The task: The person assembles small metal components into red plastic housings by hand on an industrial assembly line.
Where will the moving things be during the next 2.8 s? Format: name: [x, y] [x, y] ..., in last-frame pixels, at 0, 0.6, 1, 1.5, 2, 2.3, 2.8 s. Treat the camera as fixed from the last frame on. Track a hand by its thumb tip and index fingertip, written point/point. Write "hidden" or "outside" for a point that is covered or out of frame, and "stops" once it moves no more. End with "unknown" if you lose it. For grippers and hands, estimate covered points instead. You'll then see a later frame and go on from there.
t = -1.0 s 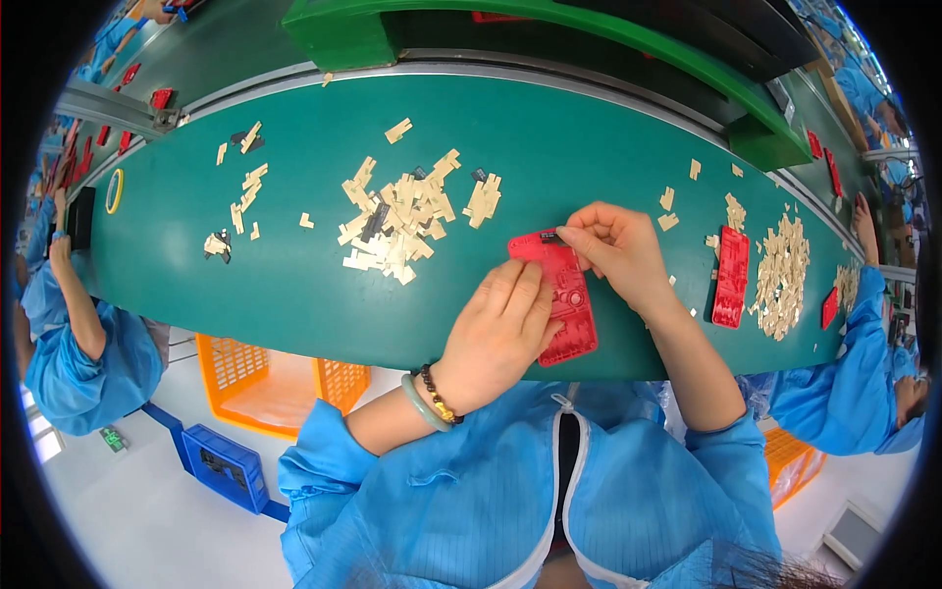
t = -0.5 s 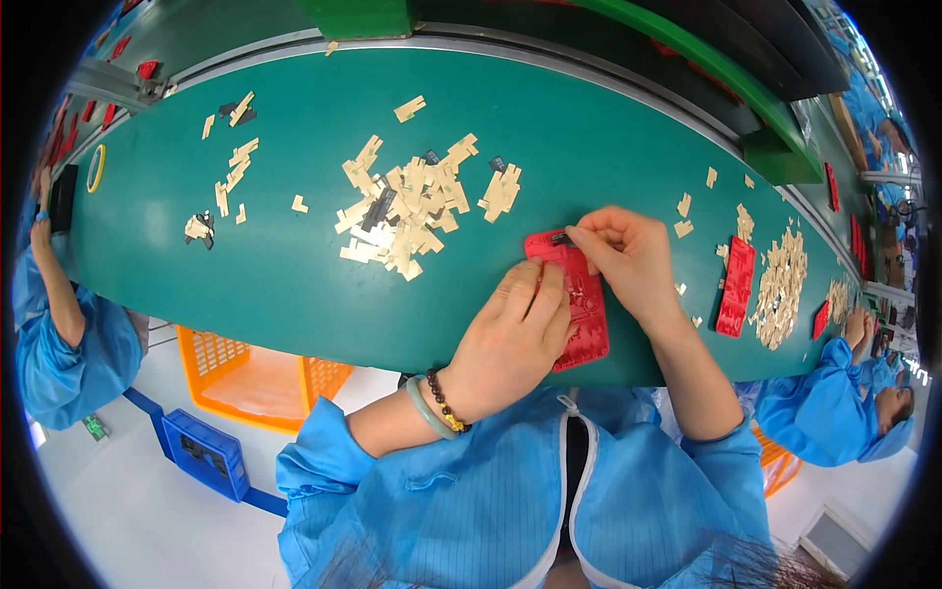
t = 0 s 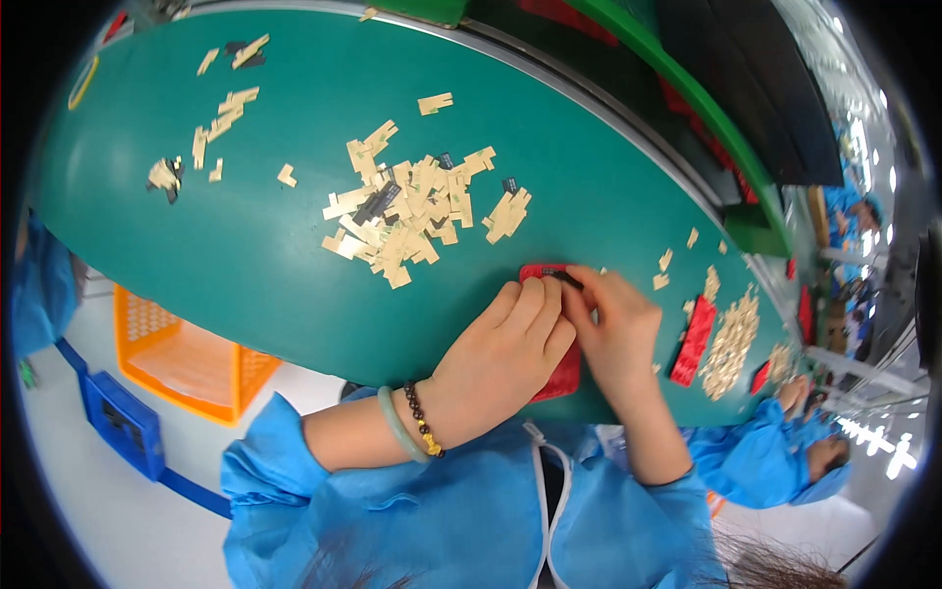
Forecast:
red plastic housing: [553, 333] [567, 326] [554, 327] [568, 58] hidden hidden hidden
red plastic housing: hidden hidden hidden hidden [637, 104] [589, 313] [599, 347]
small component with beige backing: hidden hidden hidden hidden hidden [498, 212] [550, 224]
left hand: [543, 345]/[547, 312] [565, 325]/[566, 287] [564, 328]/[558, 283] [563, 163]/[587, 138] [492, 220]/[507, 197] [484, 214]/[484, 208] [540, 237]/[546, 196]
right hand: [568, 286]/[574, 269] [594, 333]/[609, 306] [554, 404]/[560, 381] [636, 236]/[646, 211] [633, 145]/[634, 126] [566, 381]/[568, 363] [545, 247]/[566, 198]

